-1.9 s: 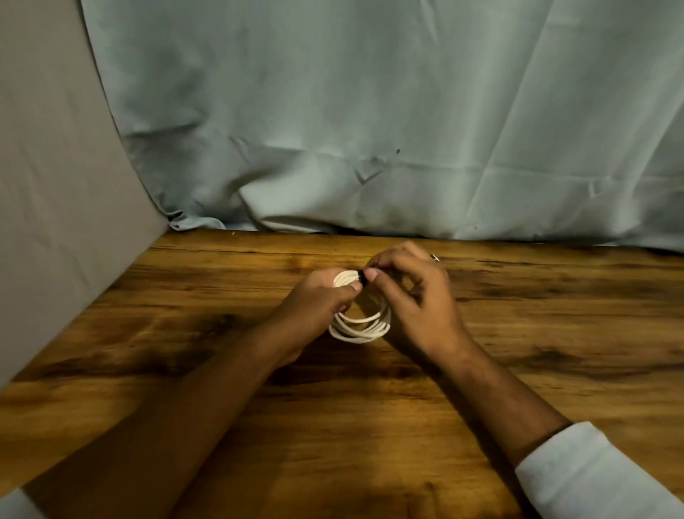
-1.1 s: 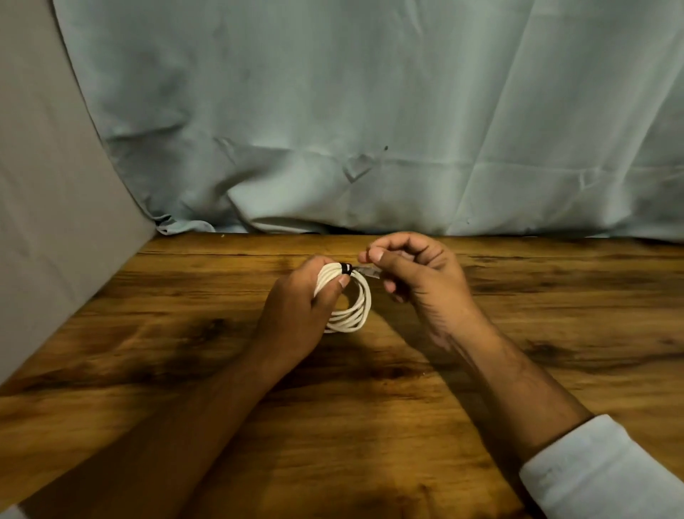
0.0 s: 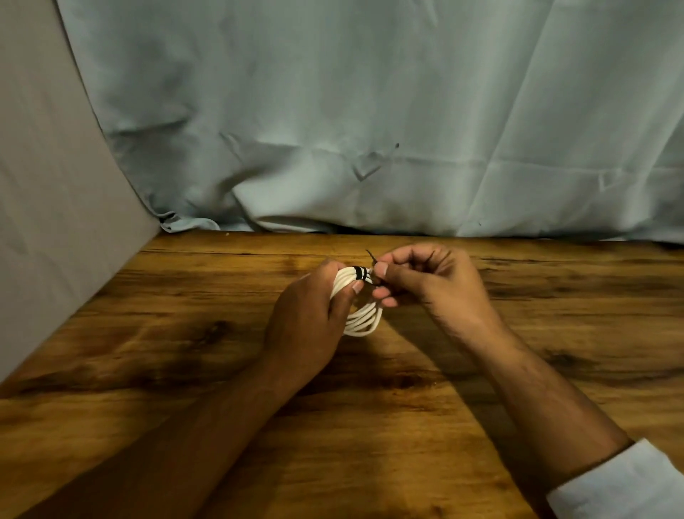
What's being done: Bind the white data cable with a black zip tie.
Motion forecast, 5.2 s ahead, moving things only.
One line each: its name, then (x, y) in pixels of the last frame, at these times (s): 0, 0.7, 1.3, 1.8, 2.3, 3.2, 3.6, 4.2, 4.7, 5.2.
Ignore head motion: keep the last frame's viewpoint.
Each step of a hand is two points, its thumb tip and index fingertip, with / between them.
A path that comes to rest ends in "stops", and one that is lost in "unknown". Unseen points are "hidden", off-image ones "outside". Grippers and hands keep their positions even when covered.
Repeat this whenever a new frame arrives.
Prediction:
right hand: (379, 270)/(376, 268) (380, 276)/(372, 274) (378, 279)/(380, 281) (379, 275)/(379, 275) (376, 277)/(385, 282) (378, 260)/(374, 258) (373, 279)/(373, 280) stops

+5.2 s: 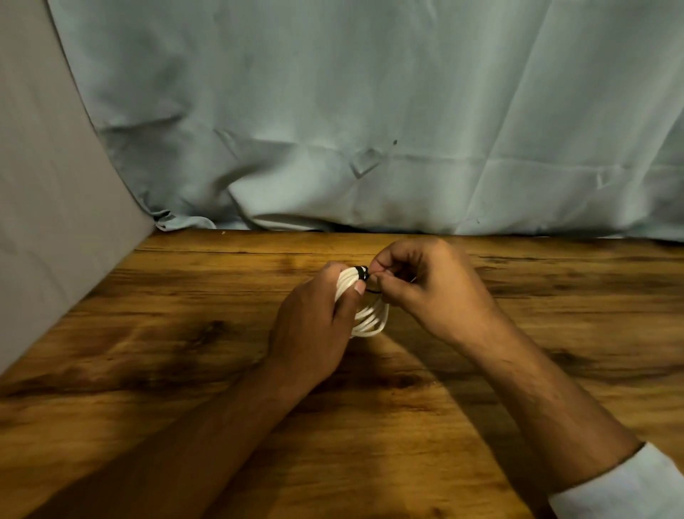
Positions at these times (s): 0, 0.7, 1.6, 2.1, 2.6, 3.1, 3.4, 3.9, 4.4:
left hand: (361, 279)/(360, 279) (351, 271)/(355, 285) (354, 269)/(357, 287) (355, 270)/(358, 289) (350, 269)/(355, 289) (359, 275)/(362, 287) stops

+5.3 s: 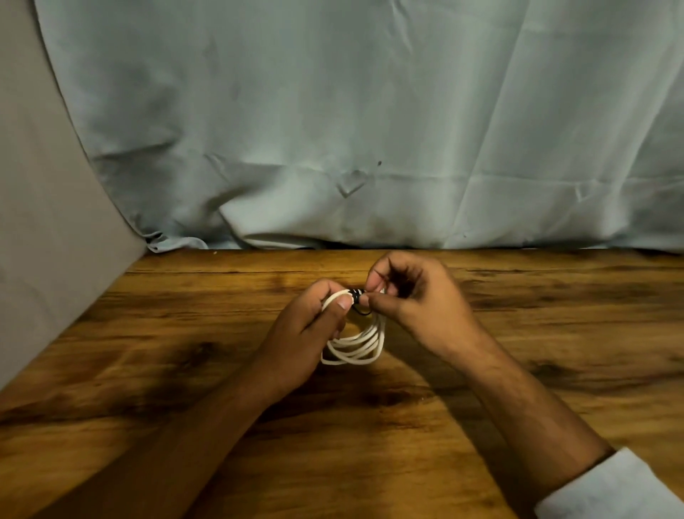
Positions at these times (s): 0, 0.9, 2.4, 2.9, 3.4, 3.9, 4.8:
coiled white data cable: (354, 329) (354, 329) (346, 334) (342, 327) (333, 341) (338, 335) (346, 325)
black zip tie: (357, 296) (352, 293) (342, 303) (342, 295) (334, 304) (340, 300) (348, 293)
left hand: (347, 296)/(353, 312) (344, 292)/(358, 291) (301, 266)/(312, 273) (334, 287)/(334, 289) (323, 281)/(321, 289) (335, 291)/(335, 297) (346, 302)/(345, 268)
right hand: (360, 303)/(368, 294) (361, 299)/(361, 290) (351, 308)/(353, 294) (350, 300)/(352, 289) (344, 312)/(337, 299) (350, 308)/(347, 291) (358, 295)/(353, 288)

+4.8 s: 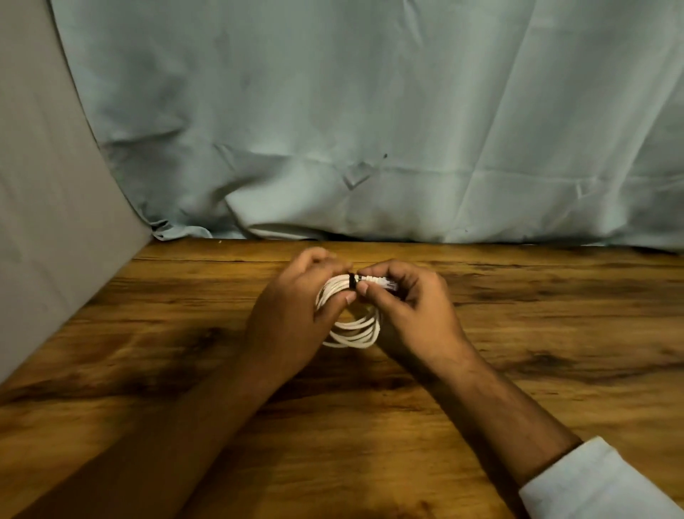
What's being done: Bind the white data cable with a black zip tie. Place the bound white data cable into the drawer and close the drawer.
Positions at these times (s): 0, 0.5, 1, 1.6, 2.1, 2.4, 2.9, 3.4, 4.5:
coiled white data cable: (351, 312) (350, 318) (422, 331) outside hidden hidden hidden hidden hidden
black zip tie: (353, 281) (351, 282) (422, 290) outside hidden hidden hidden hidden hidden
left hand: (352, 290)/(351, 257) (342, 286)/(347, 282) (404, 318)/(408, 305) outside unknown
right hand: (362, 284)/(358, 277) (362, 286)/(357, 281) (441, 294)/(434, 291) outside unknown

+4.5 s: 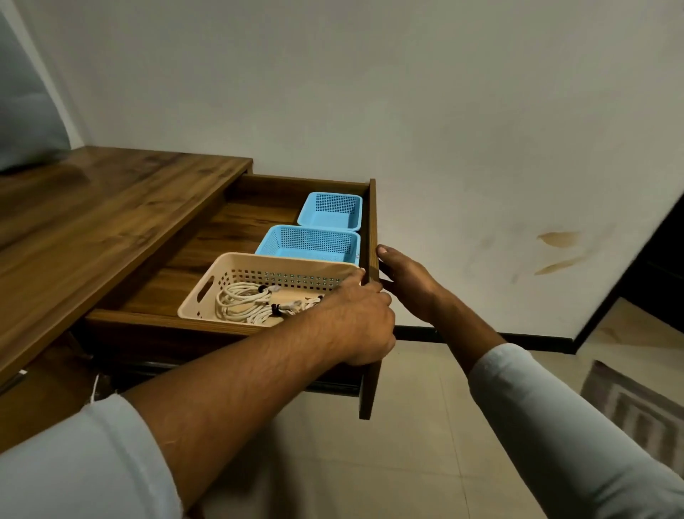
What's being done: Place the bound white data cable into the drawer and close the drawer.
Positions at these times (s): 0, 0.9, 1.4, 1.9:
wooden drawer: (256, 273) (187, 252) (163, 240) (156, 241)
left hand: (392, 331)/(376, 314) (201, 324)/(218, 287) unknown
right hand: (379, 250)/(364, 248) (230, 248)/(221, 235) (162, 255)/(168, 243) (161, 270)/(165, 245)

